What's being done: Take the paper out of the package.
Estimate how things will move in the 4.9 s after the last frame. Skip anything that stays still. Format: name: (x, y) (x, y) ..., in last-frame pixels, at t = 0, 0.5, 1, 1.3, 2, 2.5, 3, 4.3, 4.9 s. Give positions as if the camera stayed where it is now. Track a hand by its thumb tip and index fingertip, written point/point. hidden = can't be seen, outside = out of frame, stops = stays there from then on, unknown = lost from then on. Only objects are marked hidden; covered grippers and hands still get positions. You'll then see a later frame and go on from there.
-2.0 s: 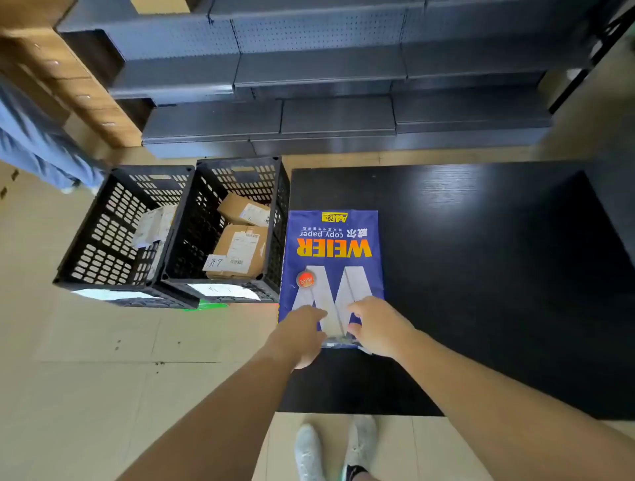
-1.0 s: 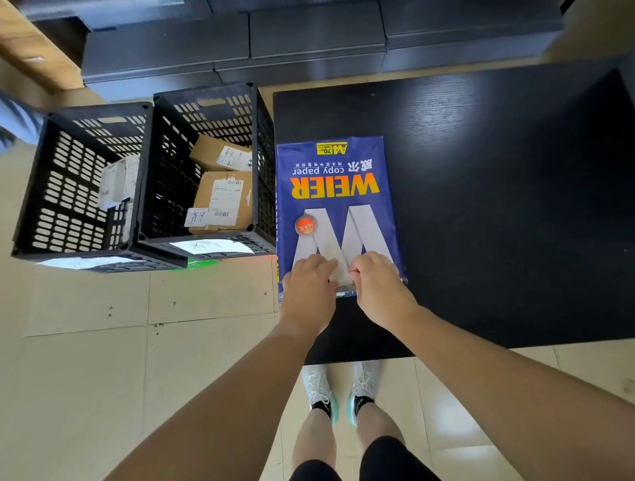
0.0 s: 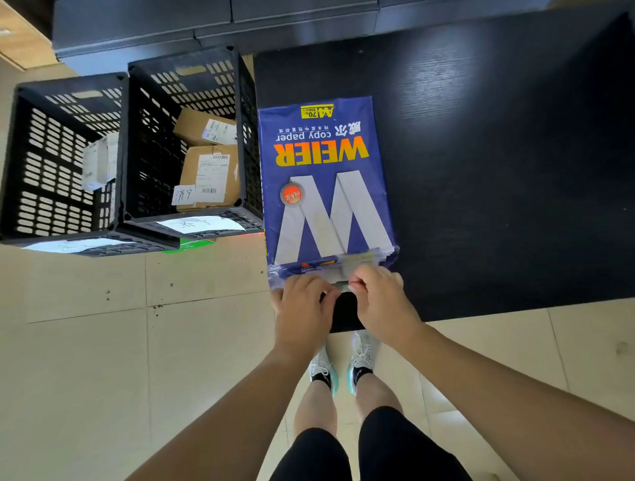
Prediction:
left hand: (332, 289)/(332, 295) (338, 263)/(339, 273) (331, 253)/(333, 266) (327, 246)/(331, 263) (320, 250)/(324, 262) (319, 248)/(325, 259) stops
right hand: (359, 286)/(357, 292) (347, 284)/(351, 283) (350, 291)/(354, 284) (378, 271)/(379, 269) (394, 254)/(392, 247) (393, 254)/(392, 249) (390, 247)/(391, 248) (390, 255)/(391, 249) (387, 246)/(390, 244)

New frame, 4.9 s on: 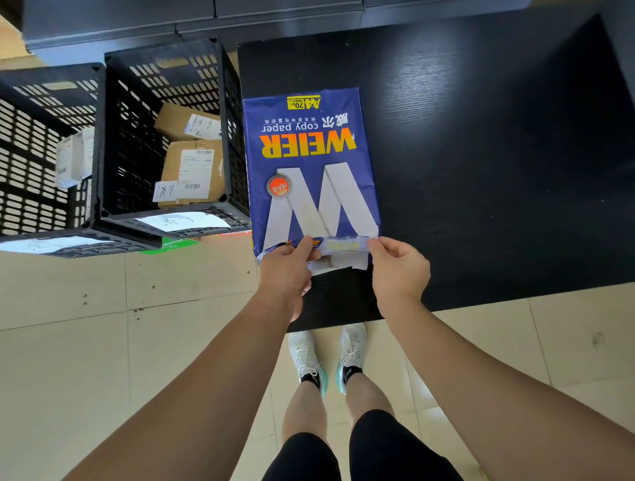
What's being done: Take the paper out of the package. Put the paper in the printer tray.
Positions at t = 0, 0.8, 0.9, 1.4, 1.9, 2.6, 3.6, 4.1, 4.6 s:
stack of white paper: hidden (367, 243) (349, 256) (340, 261) (326, 280) (328, 284) (334, 361) (460, 477) outside
left hand: (308, 239)/(313, 249) (308, 239)/(314, 246) (310, 239)/(314, 248) (301, 261)/(305, 272) (278, 282)/(268, 291) (290, 290)/(290, 297) (293, 401)/(297, 407) outside outside
right hand: (376, 237)/(379, 236) (381, 242)/(378, 246) (383, 252)/(377, 256) (375, 264)/(375, 262) (379, 268)/(376, 267) (377, 267)/(369, 268) (396, 400)/(387, 407) outside outside

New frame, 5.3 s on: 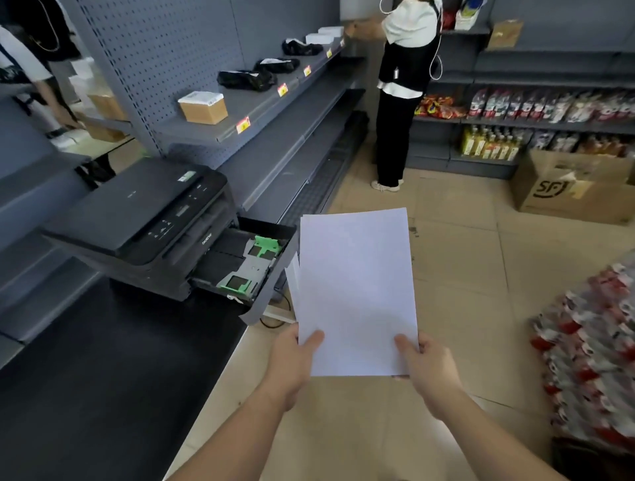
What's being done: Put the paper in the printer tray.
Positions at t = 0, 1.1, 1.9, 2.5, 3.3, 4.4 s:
stack of white paper: (356, 292) (265, 243) (248, 258) (241, 263) stops
left hand: (320, 332)/(326, 328) (261, 265)/(266, 262) (252, 269)/(254, 269) (236, 271)/(236, 271) (239, 284)/(234, 283) (242, 285)/(233, 285)
right hand: (400, 338)/(396, 341) (298, 237)/(300, 239) (274, 237)/(278, 242) (258, 241)/(262, 246) (271, 244)/(270, 246) (271, 246)/(271, 248)

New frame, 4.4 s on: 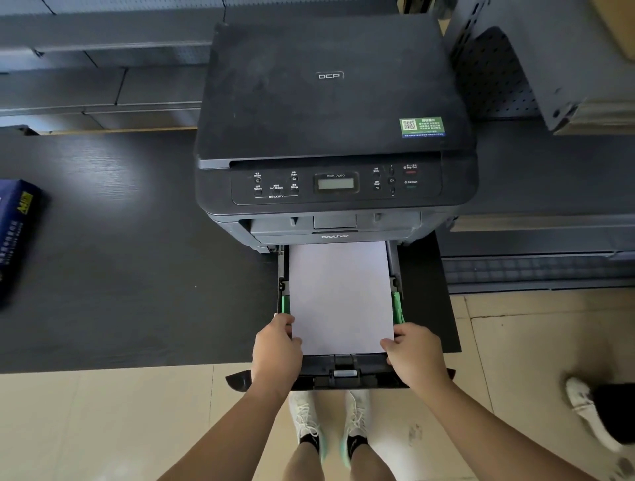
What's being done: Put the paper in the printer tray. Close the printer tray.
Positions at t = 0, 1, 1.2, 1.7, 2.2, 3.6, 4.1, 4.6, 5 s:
black printer paper tray with green guides: (340, 325) (340, 325) (340, 325) (340, 325) (340, 325) (340, 325) (340, 325) (343, 312) (339, 274)
left hand: (291, 337)/(290, 317) (306, 334)/(307, 324) (283, 320)/(286, 309) (279, 322)/(280, 313) (278, 324)/(283, 316) (278, 327)/(283, 335) (258, 375)/(240, 339) (261, 385)/(243, 353) (264, 305)/(233, 282)
right hand: (386, 340)/(383, 342) (377, 331)/(378, 330) (391, 314)/(404, 306) (396, 322)/(400, 320) (395, 321)/(399, 318) (395, 319)/(398, 317) (425, 369)/(422, 335) (423, 381)/(442, 341) (406, 306)/(434, 277)

